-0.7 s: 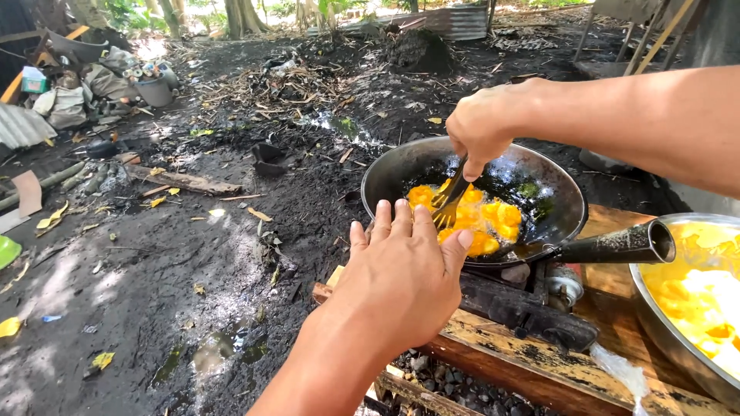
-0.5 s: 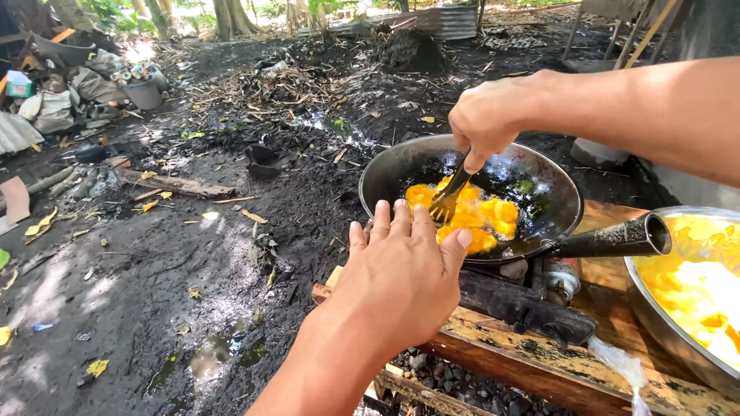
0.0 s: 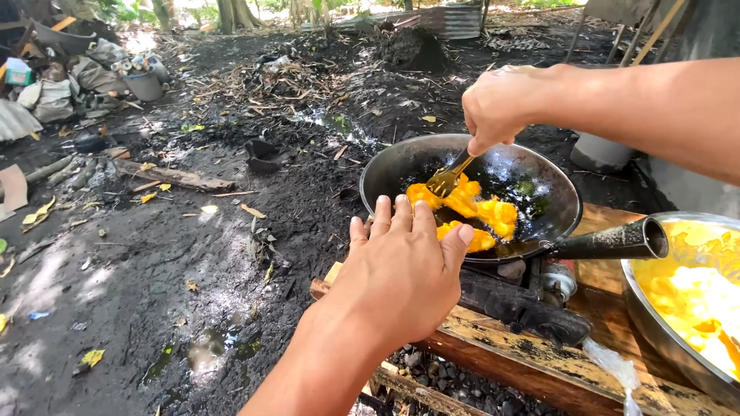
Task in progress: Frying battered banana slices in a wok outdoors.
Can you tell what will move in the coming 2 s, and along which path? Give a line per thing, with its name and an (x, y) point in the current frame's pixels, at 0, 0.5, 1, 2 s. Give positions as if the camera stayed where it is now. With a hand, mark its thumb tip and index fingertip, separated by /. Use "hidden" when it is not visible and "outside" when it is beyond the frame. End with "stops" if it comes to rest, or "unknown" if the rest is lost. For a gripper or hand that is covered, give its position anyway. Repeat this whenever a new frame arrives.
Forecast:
metal tongs with slotted tips: (451, 173) (452, 203) (471, 182) (483, 146)
left hand: (460, 231)/(413, 202) (457, 233)/(409, 206) (458, 238)/(413, 207) (481, 215)/(425, 201)
right hand: (475, 156)/(487, 145) (470, 190)/(492, 172) (496, 166)/(503, 147) (507, 119)/(507, 108)

